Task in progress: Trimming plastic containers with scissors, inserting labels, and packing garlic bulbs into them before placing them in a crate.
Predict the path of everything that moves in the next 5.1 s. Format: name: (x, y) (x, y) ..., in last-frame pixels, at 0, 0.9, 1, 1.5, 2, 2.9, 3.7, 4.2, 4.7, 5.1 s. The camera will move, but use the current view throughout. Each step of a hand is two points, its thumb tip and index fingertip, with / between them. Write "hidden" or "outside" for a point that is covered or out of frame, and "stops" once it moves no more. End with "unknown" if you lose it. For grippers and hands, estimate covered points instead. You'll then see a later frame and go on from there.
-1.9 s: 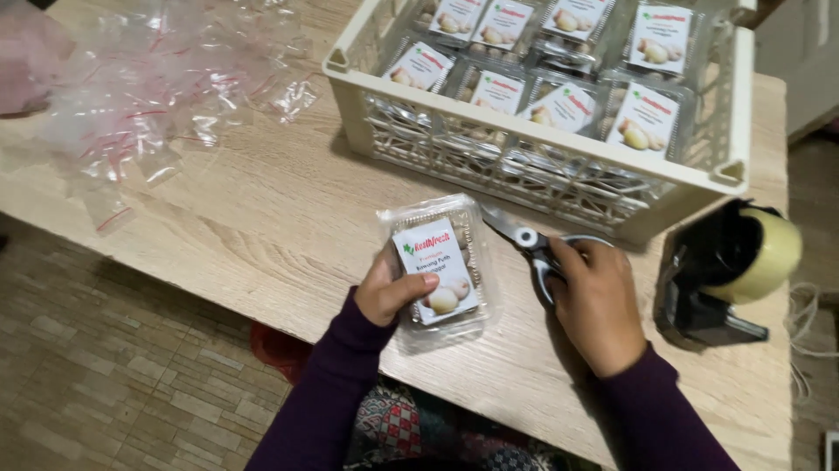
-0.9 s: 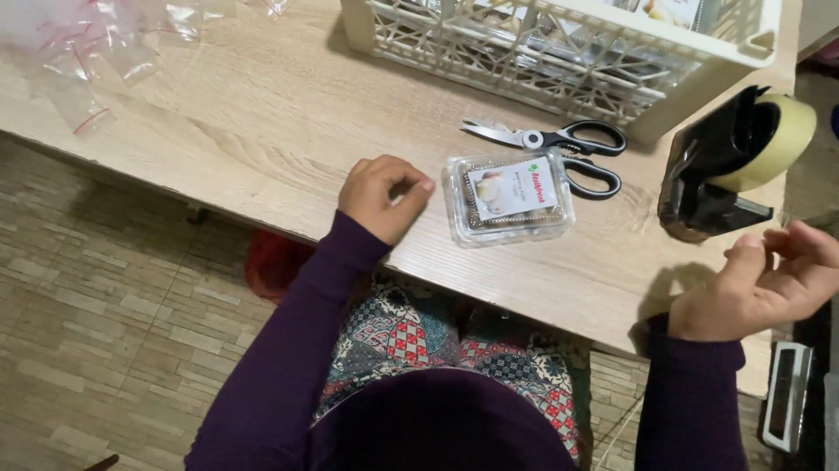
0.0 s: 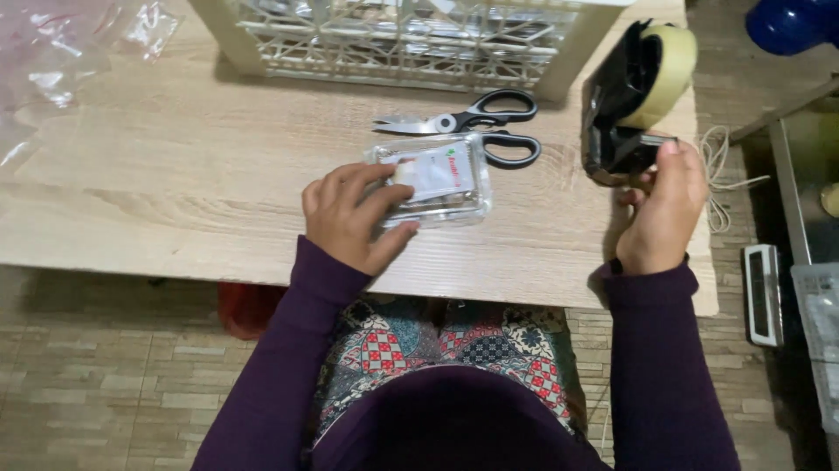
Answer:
strip of clear tape: hidden hidden (675, 128) (661, 220) (647, 219) (623, 266) (538, 291) (525, 321) (548, 326) (522, 350)
left hand: (419, 225)/(408, 194) (634, 170)/(618, 151) (633, 171)/(616, 153) (625, 170)/(620, 155) (651, 173)/(636, 175) (616, 237)/(608, 228) (511, 264)/(504, 260) (500, 343)/(500, 334) (503, 356)/(503, 358) (502, 378)/(503, 398)
right hand: (670, 148)/(659, 153) (671, 125)/(670, 152) (687, 127)/(682, 147) (679, 249)/(670, 267) (638, 260)/(628, 269) (639, 282)/(641, 293) (562, 308)/(571, 306) (548, 305)/(549, 309) (580, 298)/(599, 286) (546, 310)/(556, 309)

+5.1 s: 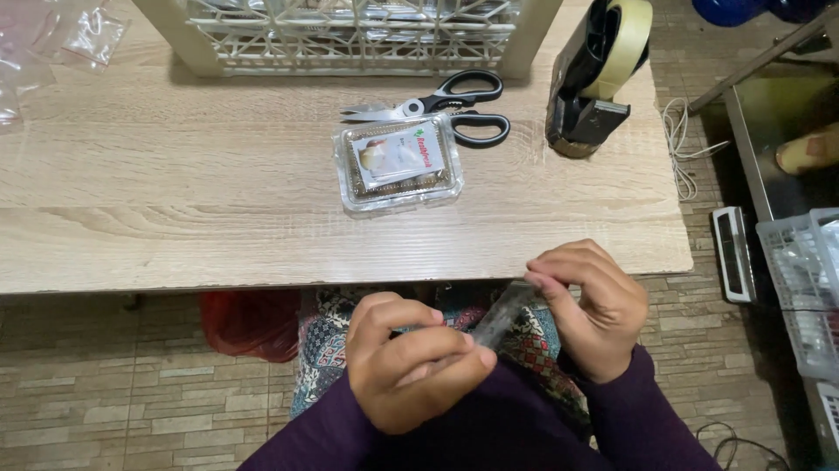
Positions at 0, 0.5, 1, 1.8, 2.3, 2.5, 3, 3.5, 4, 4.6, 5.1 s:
strip of clear tape: (503, 313) (526, 326) (488, 326) (476, 314) (477, 297) (468, 304) (414, 220) (409, 211) stops
left hand: (486, 339)/(488, 357) (495, 386)/(471, 435) (481, 396)/(469, 411) (473, 321)/(423, 256) (467, 316)/(412, 253) (456, 308)/(400, 253) (366, 223)/(318, 196) (358, 212)/(316, 190) (353, 204)/(337, 214) (355, 208)/(342, 202) (355, 205)/(351, 203)
right hand: (524, 273)/(534, 271) (550, 273)/(562, 261) (496, 294)/(499, 291) (508, 305)/(459, 260) (501, 340)/(482, 286) (504, 291)/(491, 289) (469, 204)/(471, 214) (460, 197)/(464, 218) (460, 198)/(465, 218) (455, 195)/(465, 216) (455, 192)/(465, 214)

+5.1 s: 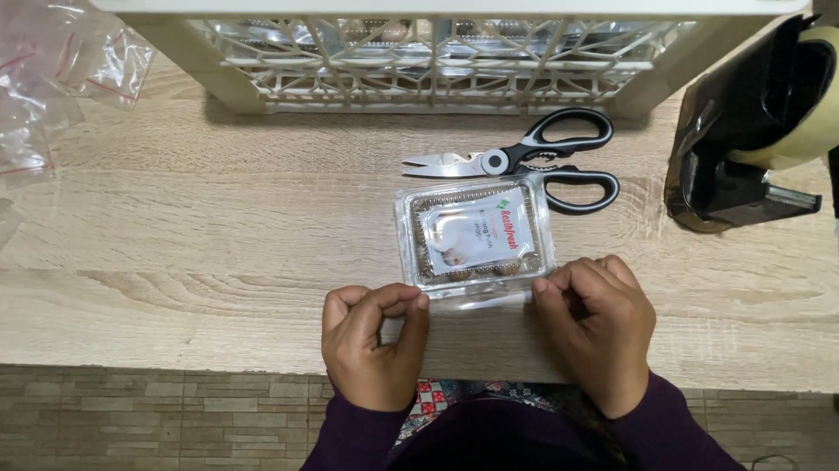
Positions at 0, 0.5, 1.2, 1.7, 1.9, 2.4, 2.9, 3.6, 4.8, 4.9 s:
strip of clear tape: (481, 300) (481, 296) (483, 295) (484, 296) (498, 285) (504, 289) hidden hidden hidden hidden
left hand: (421, 296)/(417, 296) (422, 297)/(422, 295) (429, 300)/(402, 281) (427, 297)/(390, 270) (470, 291)/(447, 243) (484, 288)/(478, 227) (490, 301)/(486, 228) (493, 304)/(484, 234) (421, 286)/(452, 252) (434, 298)/(456, 256)
right hand: (541, 277)/(552, 305) (539, 276)/(551, 306) (540, 275)/(552, 300) (539, 273)/(557, 299) (547, 274)/(565, 287) (553, 296)/(531, 293) (511, 304)/(487, 256) (502, 298)/(490, 266) (550, 275)/(512, 262) (550, 279)/(511, 264)

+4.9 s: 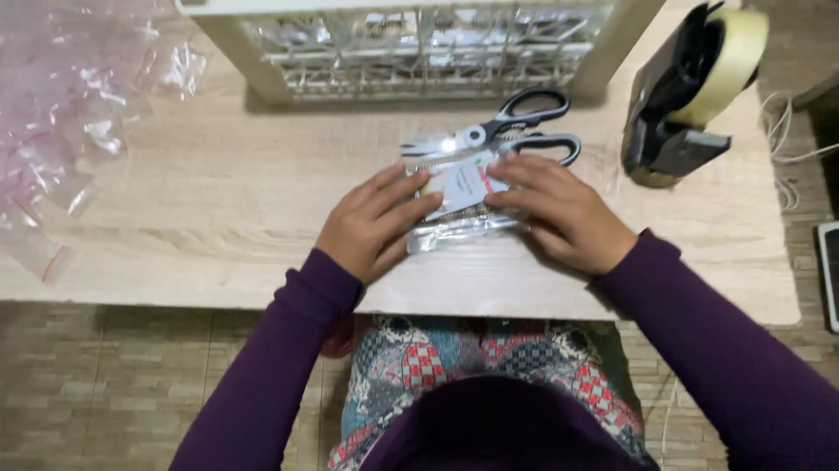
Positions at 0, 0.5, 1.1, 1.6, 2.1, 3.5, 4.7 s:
clear plastic garlic container with label: (463, 194) (464, 168) (466, 175) (466, 174) (468, 178) (471, 193) (477, 208)
left hand: (423, 235)/(441, 199) (439, 180)/(448, 158) (453, 146)/(461, 137) (447, 135)/(468, 125) (446, 142)/(462, 125) (433, 155)/(457, 157) (435, 199)/(439, 191)
right hand: (517, 212)/(484, 199) (500, 160)/(490, 158) (498, 138)/(487, 138) (501, 142)/(494, 133) (508, 143)/(499, 135) (510, 146)/(492, 152) (503, 152)/(486, 161)

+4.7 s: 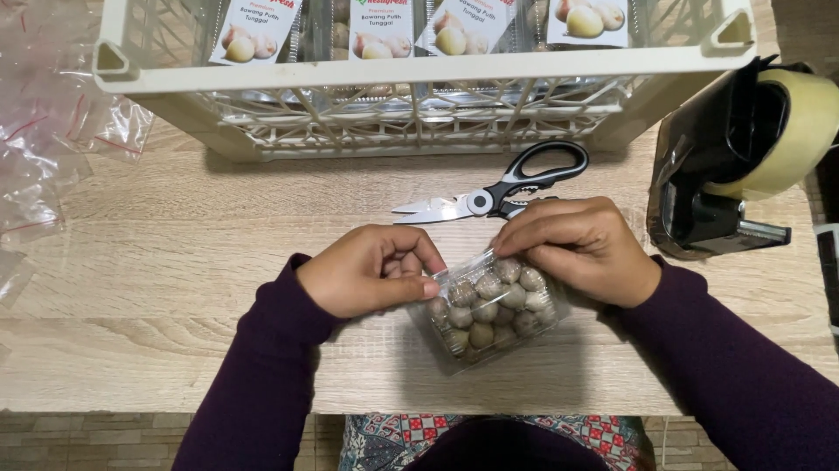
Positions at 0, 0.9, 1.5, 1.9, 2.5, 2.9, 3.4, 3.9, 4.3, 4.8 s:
clear plastic garlic container with label: (489, 307) (482, 336) (468, 349) (471, 354) (470, 348) (491, 316) (495, 304) (470, 237) (482, 200) (420, 194)
black and grey scissors: (493, 200) (493, 200) (493, 200) (493, 200) (493, 200) (493, 200) (493, 200) (493, 200) (552, 214) (527, 227)
left hand: (437, 291)/(441, 277) (462, 295)/(466, 295) (452, 307)/(457, 305) (456, 308)/(461, 306) (459, 300)/(456, 303) (450, 281)/(431, 284) (449, 246)/(451, 216) (429, 227)/(433, 166) (483, 219)/(475, 180) (401, 183)/(403, 157)
right hand: (518, 243)/(499, 256) (500, 269)/(484, 284) (498, 252)/(496, 283) (476, 292)/(491, 299) (499, 286)/(494, 290) (522, 259)/(525, 259) (512, 266)/(508, 262) (530, 207)/(523, 214) (554, 209)/(551, 187) (564, 282)/(543, 221)

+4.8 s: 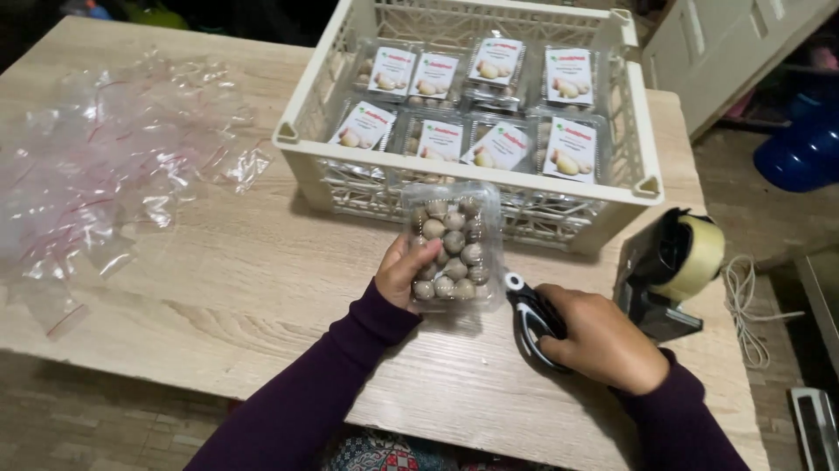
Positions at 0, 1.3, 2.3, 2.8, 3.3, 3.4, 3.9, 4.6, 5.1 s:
clear plastic garlic container with label: (451, 247) (463, 271) (456, 273) (454, 276) (417, 224) (405, 216) (410, 220) (417, 227) (417, 227)
black and grey scissors: (520, 293) (539, 265) (543, 270) (543, 271) (552, 258) (550, 261) (521, 272) (509, 274) (508, 274)
left hand: (441, 236)/(443, 222) (452, 263)/(458, 237) (443, 261)/(453, 239) (444, 264)/(456, 242) (391, 224)/(397, 197) (379, 222)/(383, 189) (380, 234)/(381, 194) (391, 247)/(377, 206) (394, 248)/(379, 203)
right hand: (544, 341)/(533, 294) (545, 310)/(537, 274) (558, 315)/(543, 277) (555, 316)/(544, 280) (563, 302)/(552, 271) (559, 303)/(549, 272) (524, 320)/(518, 274) (522, 318)/(505, 285) (521, 318)/(504, 285)

